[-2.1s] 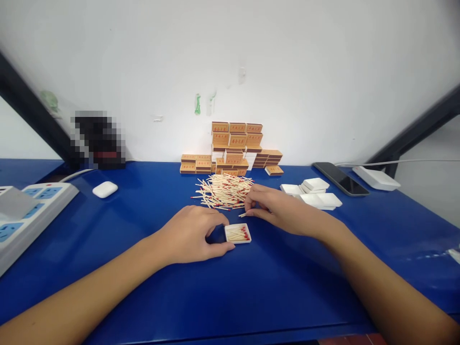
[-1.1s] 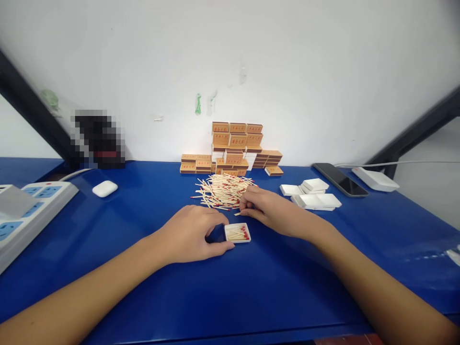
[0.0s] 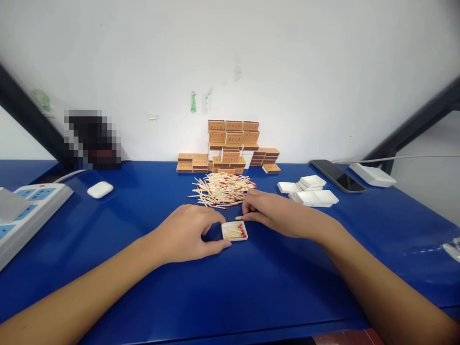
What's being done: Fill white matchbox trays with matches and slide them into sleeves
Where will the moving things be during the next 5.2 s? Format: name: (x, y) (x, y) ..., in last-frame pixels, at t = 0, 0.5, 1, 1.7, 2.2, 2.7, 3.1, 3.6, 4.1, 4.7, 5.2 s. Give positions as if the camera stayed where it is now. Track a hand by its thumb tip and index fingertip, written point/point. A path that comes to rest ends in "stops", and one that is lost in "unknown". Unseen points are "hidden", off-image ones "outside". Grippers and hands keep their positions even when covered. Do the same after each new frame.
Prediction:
white matchbox tray: (234, 231) (235, 230) (234, 229) (233, 230) (233, 230) (242, 248) (238, 241) (231, 224) (231, 227) (232, 227) (228, 224)
small bunch of red-tipped matches: (241, 218) (242, 217) (242, 214) (233, 229) (232, 229) hidden hidden hidden hidden hidden hidden
red-tipped wooden match: hidden hidden hidden hidden hidden (218, 212) (227, 211) (225, 224) (223, 227) (223, 227) (227, 224)
left hand: (227, 242)/(224, 233) (228, 241)/(225, 231) (228, 240)/(224, 231) (228, 240)/(211, 236) (226, 241)/(217, 234) (233, 259)/(226, 247) (231, 252)/(227, 239) (225, 234)/(218, 228) (225, 236)/(214, 233) (226, 235)/(216, 232) (222, 234)/(213, 228)
right hand: (243, 214)/(249, 219) (244, 216)/(249, 220) (245, 214)/(253, 219) (233, 231)/(237, 232) (242, 229)/(242, 233) (223, 211)/(225, 209) (233, 205)/(237, 211) (230, 217)/(233, 222) (225, 223)/(229, 226) (225, 226)/(231, 232) (230, 223)/(232, 229)

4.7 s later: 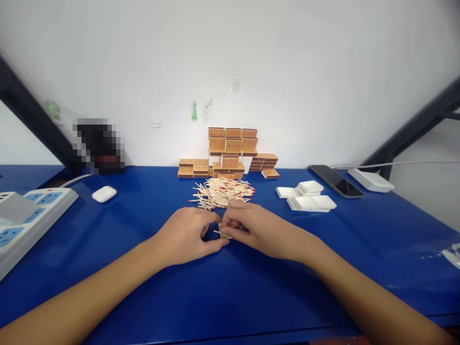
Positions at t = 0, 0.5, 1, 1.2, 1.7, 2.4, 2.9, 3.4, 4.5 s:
white matchbox tray: (230, 232) (226, 229) (222, 259) (220, 250) (226, 238) (233, 243) (224, 232) (225, 230) (208, 231)
red-tipped wooden match: hidden hidden (208, 216) (211, 216) (228, 236) (232, 241) hidden hidden hidden
left hand: (224, 240)/(215, 237) (220, 239)/(212, 233) (216, 274)/(212, 254) (218, 269)/(207, 248) (235, 257)/(204, 251) (233, 262)/(219, 258) (230, 251)/(218, 233) (231, 247)/(218, 227) (202, 245)/(199, 229)
right hand: (224, 231)/(229, 237) (229, 229)/(230, 234) (210, 218)/(214, 219) (216, 215)/(220, 219) (232, 232)/(239, 238) (232, 226)/(250, 238) (234, 237)/(251, 249) (239, 219)/(240, 219) (214, 208)/(217, 211)

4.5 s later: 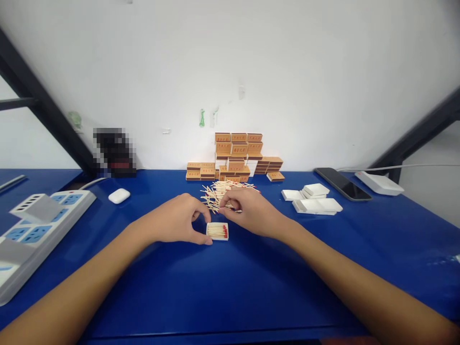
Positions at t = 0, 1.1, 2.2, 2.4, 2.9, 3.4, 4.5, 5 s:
white matchbox tray: (217, 231) (232, 242) (233, 237) (234, 238) (233, 239) (233, 238) (233, 236) (233, 232)
red-tipped wooden match: (218, 211) (243, 221) (234, 235) (232, 235) (229, 238) (227, 237) hidden hidden
left hand: (212, 244)/(208, 229) (228, 256)/(221, 240) (230, 250)/(224, 236) (230, 250)/(221, 238) (230, 251)/(223, 237) (230, 249)/(222, 238) (230, 249)/(223, 235) (229, 244)/(223, 231)
right hand: (222, 209)/(225, 212) (241, 216)/(252, 216) (243, 237)/(244, 237) (236, 239)/(237, 239) (231, 235)/(235, 238) (229, 239)/(233, 243) (236, 218)/(237, 222) (236, 217)/(240, 222)

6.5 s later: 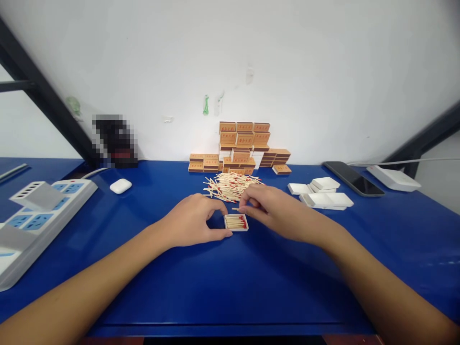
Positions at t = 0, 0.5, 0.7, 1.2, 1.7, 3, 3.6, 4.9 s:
red-tipped wooden match: (239, 210) (238, 217) (236, 219) (234, 221) hidden hidden hidden hidden
right hand: (243, 208)/(245, 214) (246, 215)/(248, 219) (243, 219)/(244, 223) (235, 216)/(235, 219) (234, 222)/(237, 227) (238, 217)/(240, 221) (223, 198)/(228, 199) (260, 213)/(265, 216)

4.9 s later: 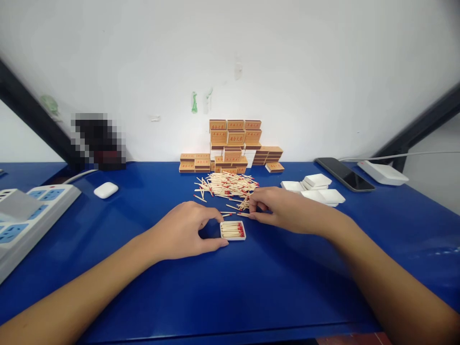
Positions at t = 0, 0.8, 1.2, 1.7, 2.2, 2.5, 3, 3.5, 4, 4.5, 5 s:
small bunch of red-tipped matches: (245, 215) (248, 216) (248, 216) (248, 216) (245, 216) (244, 215) (243, 215) (243, 216) (240, 219) (238, 220) (231, 223)
right hand: (252, 214)/(257, 216) (255, 210)/(258, 215) (254, 205)/(261, 210) (248, 207)/(254, 213) (253, 217)/(256, 217) (250, 218)/(253, 220) (246, 211)/(252, 215) (245, 216)/(253, 219) (252, 225)/(256, 226) (246, 220)/(254, 224) (237, 222)/(243, 225)

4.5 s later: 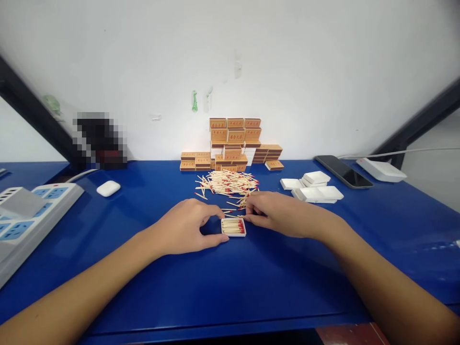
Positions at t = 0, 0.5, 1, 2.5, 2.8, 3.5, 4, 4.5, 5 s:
white matchbox tray: (234, 227) (234, 227) (233, 228) (233, 235) (234, 237) (235, 237) (226, 223) (229, 221) (229, 219)
small bunch of red-tipped matches: (239, 217) (232, 219) (231, 226) hidden hidden hidden hidden hidden hidden
red-tipped wooden match: hidden hidden hidden (226, 213) (226, 216) (226, 210) (235, 215) (229, 222) hidden
left hand: (227, 237)/(224, 223) (227, 238)/(223, 225) (226, 238)/(223, 225) (227, 250)/(222, 234) (229, 251)/(223, 235) (228, 247)/(224, 232) (235, 245)/(212, 230) (233, 242)/(219, 237) (230, 230)/(217, 221)
right hand: (247, 216)/(255, 220) (238, 219)/(243, 222) (236, 226)/(239, 226) (229, 213)/(230, 215) (230, 212)/(234, 216) (233, 210)/(233, 212) (238, 213)/(245, 219) (235, 217)/(242, 224) (236, 214)/(245, 220)

